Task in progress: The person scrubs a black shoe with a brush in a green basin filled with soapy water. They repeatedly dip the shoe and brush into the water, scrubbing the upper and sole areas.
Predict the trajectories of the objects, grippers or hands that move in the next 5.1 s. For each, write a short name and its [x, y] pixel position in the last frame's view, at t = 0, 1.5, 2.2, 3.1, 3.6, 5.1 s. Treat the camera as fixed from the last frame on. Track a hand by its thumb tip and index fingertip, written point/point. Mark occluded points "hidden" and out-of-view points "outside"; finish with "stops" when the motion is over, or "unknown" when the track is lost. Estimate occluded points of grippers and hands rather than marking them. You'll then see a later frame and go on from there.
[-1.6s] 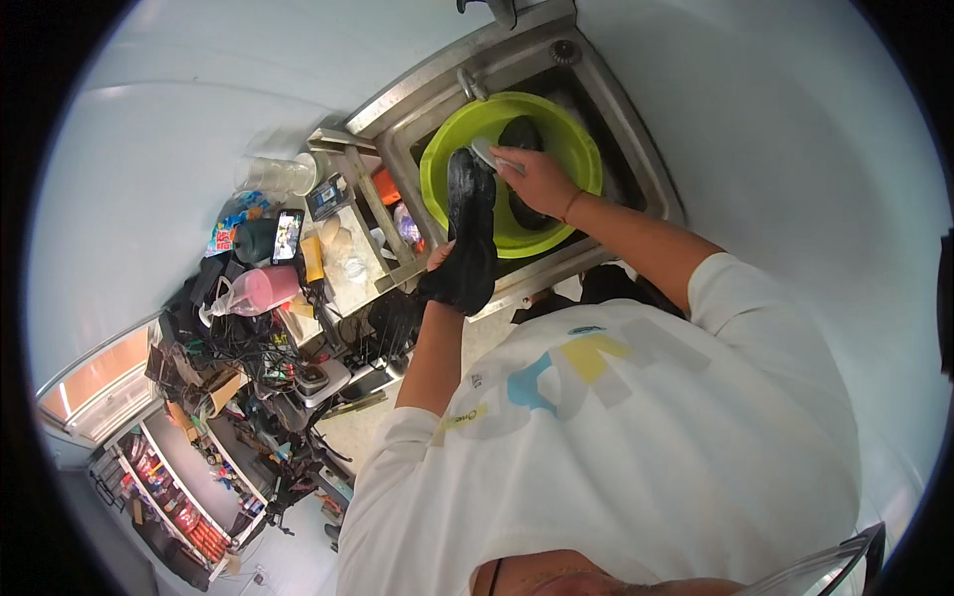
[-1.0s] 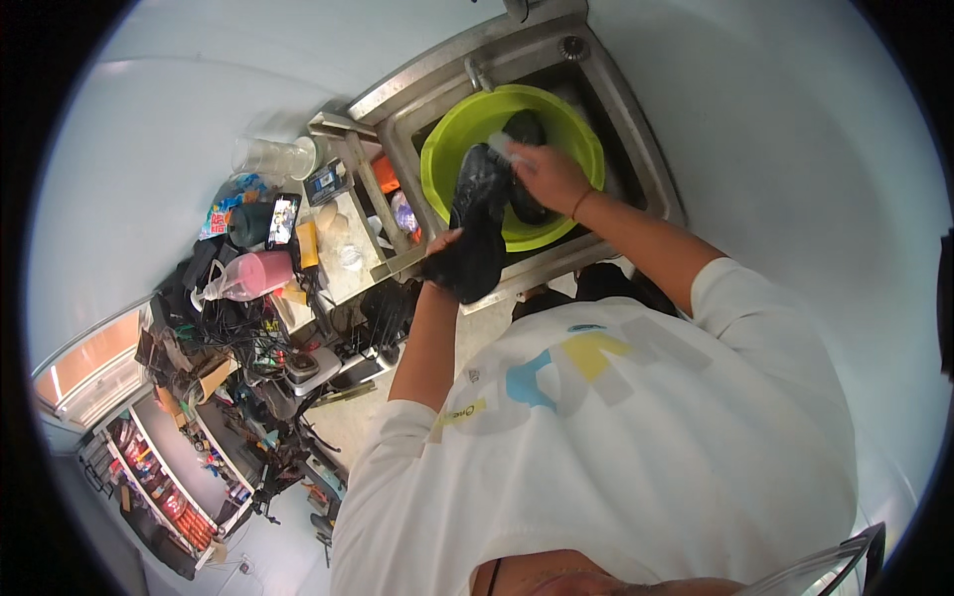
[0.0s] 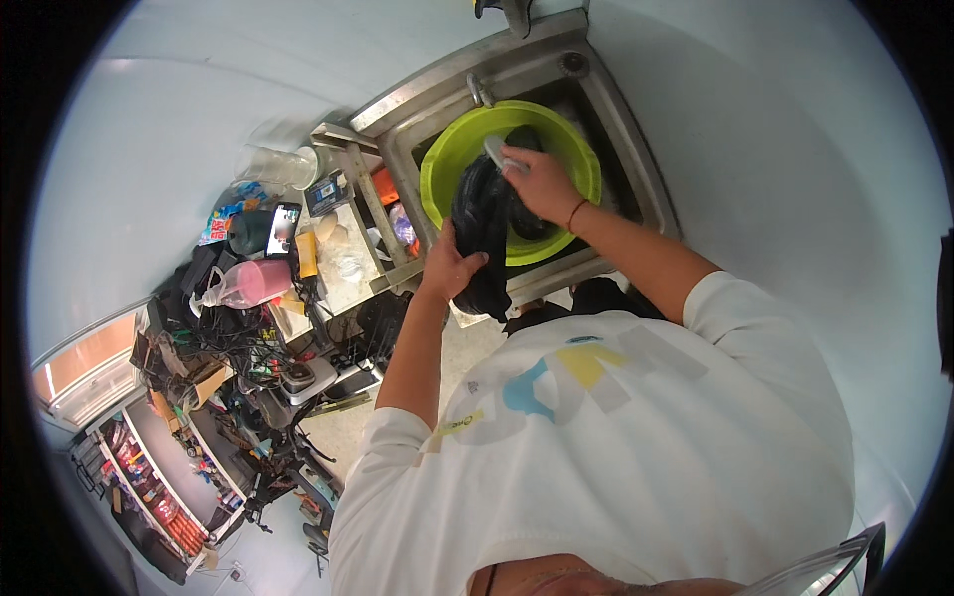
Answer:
white scrub brush: [504, 156] [489, 207] [491, 184] [479, 208] [482, 196] [491, 178]
left hand: [480, 255]/[453, 219] [479, 241]/[471, 217] [454, 241]/[465, 230] [450, 226]/[473, 212] [456, 237]/[465, 224] [476, 239]/[477, 218]
right hand: [509, 168]/[505, 154] [503, 223]/[486, 203] [507, 202]/[493, 182] [494, 226]/[478, 208] [491, 226]/[474, 209] [496, 190]/[487, 176]

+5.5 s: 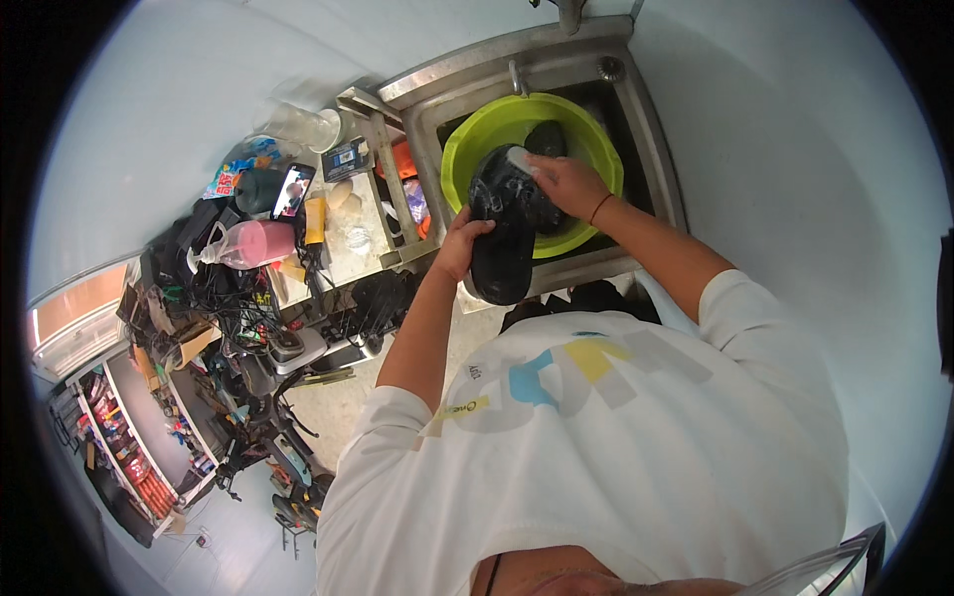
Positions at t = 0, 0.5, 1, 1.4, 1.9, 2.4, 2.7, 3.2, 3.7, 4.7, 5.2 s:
black shoe: [504, 223] [497, 224] [507, 226] [514, 237] [511, 235] [521, 206] [537, 175] [514, 187] [516, 189] stops
white scrub brush: [525, 162] [518, 190] [502, 189] [497, 207] [496, 195] [565, 222] [573, 199] [584, 161] [506, 195] [486, 210] [485, 227]
left hand: [492, 225]/[494, 204] [482, 225]/[485, 202] [498, 227]/[496, 206] [504, 232]/[495, 210] [502, 229]/[483, 205] [512, 209]/[494, 197] [487, 213]/[506, 200] [485, 214]/[493, 204] [469, 208]/[487, 211] [504, 236]/[494, 217] [499, 235]/[489, 218]
right hand: [525, 188]/[515, 173] [527, 205]/[517, 193] [520, 201]/[507, 182] [516, 205]/[501, 189] [514, 198]/[503, 183] [539, 194]/[537, 185] [565, 174]/[558, 167] [563, 171]/[571, 158] [525, 216]/[511, 196] [502, 224]/[487, 200] [509, 227]/[492, 206]

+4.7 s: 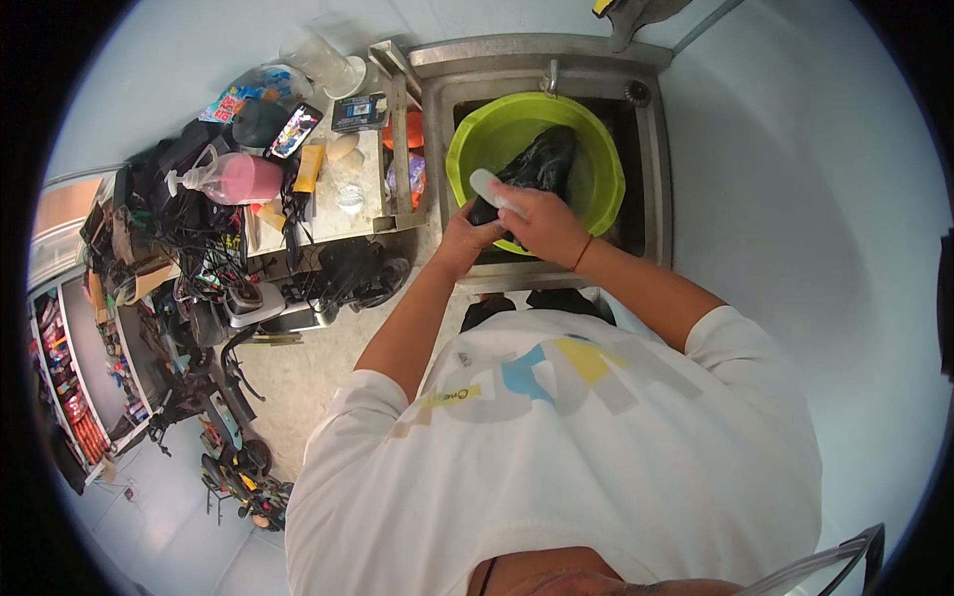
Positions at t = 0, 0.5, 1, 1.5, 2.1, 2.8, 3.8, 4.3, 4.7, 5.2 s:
black shoe: [522, 179] [521, 185] [517, 182] [502, 196] [506, 175] [502, 167] [503, 187] [492, 185] [490, 187] [475, 174]
white scrub brush: [495, 192] [488, 210] [496, 188] [518, 172] [490, 203] [531, 159] [515, 182] [513, 172] [539, 150] [504, 172]
left hand: [502, 223]/[493, 202] [497, 220]/[488, 203] [491, 220]/[479, 200] [481, 220]/[473, 202] [470, 216]/[465, 199] [459, 203]/[464, 184] [472, 189]/[501, 191] [451, 198]/[490, 190] [439, 198]/[483, 189] [436, 195]/[483, 180]
right hand: [508, 210]/[497, 183] [512, 215]/[499, 191] [514, 197]/[509, 176] [524, 192]/[517, 170] [514, 210]/[506, 185] [528, 185]/[524, 158] [528, 200]/[522, 171] [528, 184]/[526, 161] [538, 174]/[537, 154] [513, 193]/[514, 171]

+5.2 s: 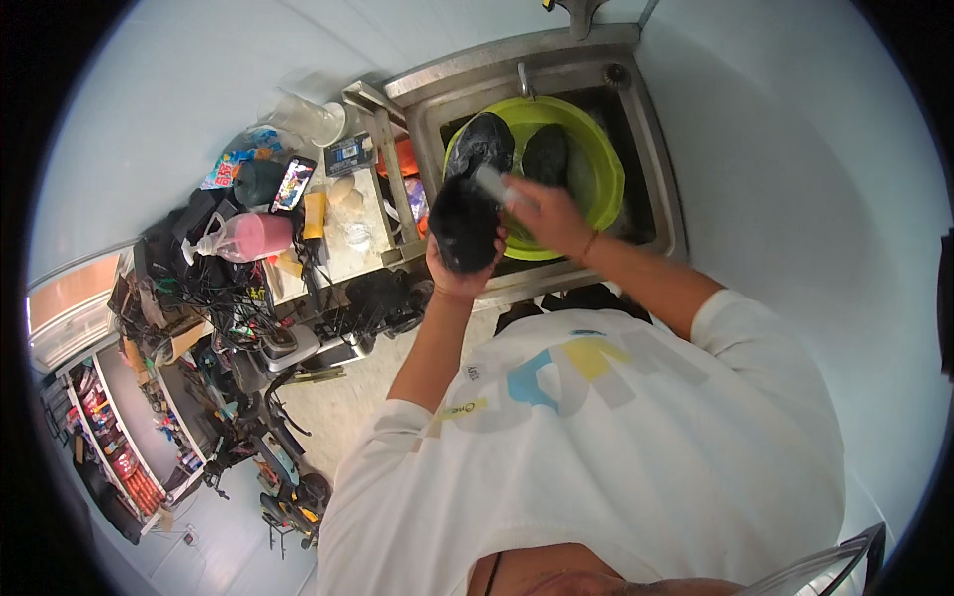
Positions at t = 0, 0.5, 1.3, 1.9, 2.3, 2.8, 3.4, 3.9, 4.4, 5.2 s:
black shoe: [471, 194] [470, 190] [488, 196] [502, 182] [500, 181] [525, 178] [533, 192] [527, 192] [500, 168] [498, 177]
white scrub brush: [498, 186] [501, 182] [523, 165] [535, 156] [536, 156] [547, 151] [557, 157] [513, 169] [536, 196] [574, 159]
left hand: [437, 220]/[480, 198] [435, 222]/[481, 203] [453, 212]/[492, 193] [476, 208]/[507, 194] [512, 198]/[480, 172] [529, 209]/[511, 182] [457, 138]/[447, 137] [515, 166]/[541, 171] [528, 176]/[556, 177] [520, 184]/[539, 165]
right hand: [510, 206]/[508, 183] [513, 200]/[514, 176] [526, 179]/[526, 168] [530, 191]/[534, 184] [541, 183]/[544, 167] [547, 182]/[552, 167] [559, 185]/[565, 171] [531, 192]/[540, 180] [553, 203]/[551, 180] [576, 159]/[585, 181]

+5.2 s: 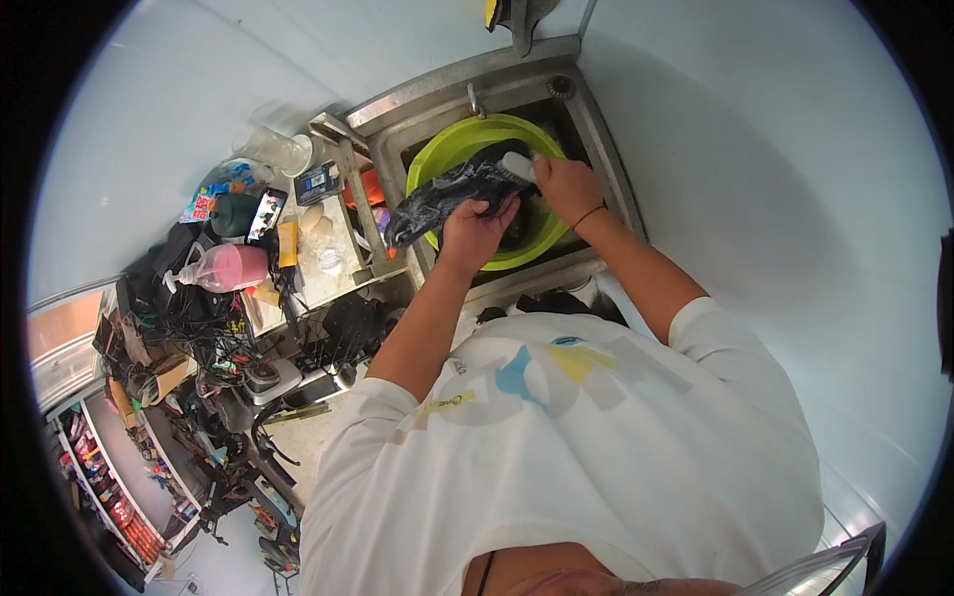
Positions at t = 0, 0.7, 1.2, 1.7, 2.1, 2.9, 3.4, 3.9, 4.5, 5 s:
black shoe: [455, 194] [443, 194] [447, 199] [443, 203] [433, 198] [444, 201] [440, 200] [463, 175] [478, 179] [455, 199]
white scrub brush: [523, 168] [502, 165] [501, 150] [506, 153] [481, 183] [511, 156] [516, 159] [541, 141] [504, 109] [486, 121]
left hand: [476, 197]/[492, 178] [450, 189]/[471, 177] [490, 214]/[482, 208] [480, 208]/[474, 203] [465, 206]/[470, 194] [454, 193]/[475, 180] [448, 191]/[473, 178] [461, 187]/[493, 184] [456, 191]/[435, 168] [422, 176]/[436, 162]
right hand: [525, 167]/[536, 188] [508, 161]/[515, 183] [503, 145]/[511, 166] [505, 149]/[511, 170] [501, 165]/[509, 186] [510, 158]/[517, 180] [522, 154]/[530, 176] [512, 169]/[521, 150] [504, 134]/[496, 112] [488, 111]/[488, 124]

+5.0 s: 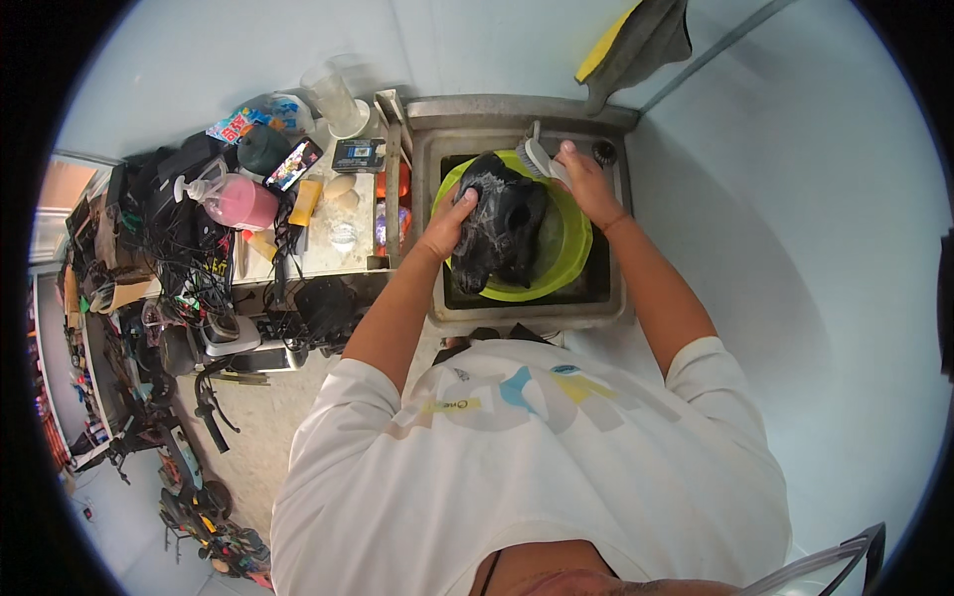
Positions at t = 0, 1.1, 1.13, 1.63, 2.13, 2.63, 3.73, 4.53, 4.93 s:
black shoe: [490, 221] [483, 248] [482, 248] [490, 240] [486, 240] [486, 236] [487, 232] [500, 211] [497, 233]
white scrub brush: [546, 161] [504, 205] [501, 209] [533, 182] [520, 190] [512, 198] [514, 201] [553, 196] [541, 213]
left hand: [472, 188]/[482, 179] [499, 221]/[484, 193] [501, 221]/[487, 191] [502, 217]/[485, 185] [494, 212]/[483, 186] [490, 199]/[487, 187] [474, 187]/[482, 195] [494, 240]/[476, 181] [461, 201]/[495, 205]
right hand: [553, 153]/[544, 163] [515, 189]/[529, 200] [515, 187]/[530, 199] [539, 172]/[545, 190] [538, 176]/[543, 192] [530, 183]/[539, 193] [535, 185]/[543, 204] [531, 198]/[529, 211] [517, 224]/[522, 225]

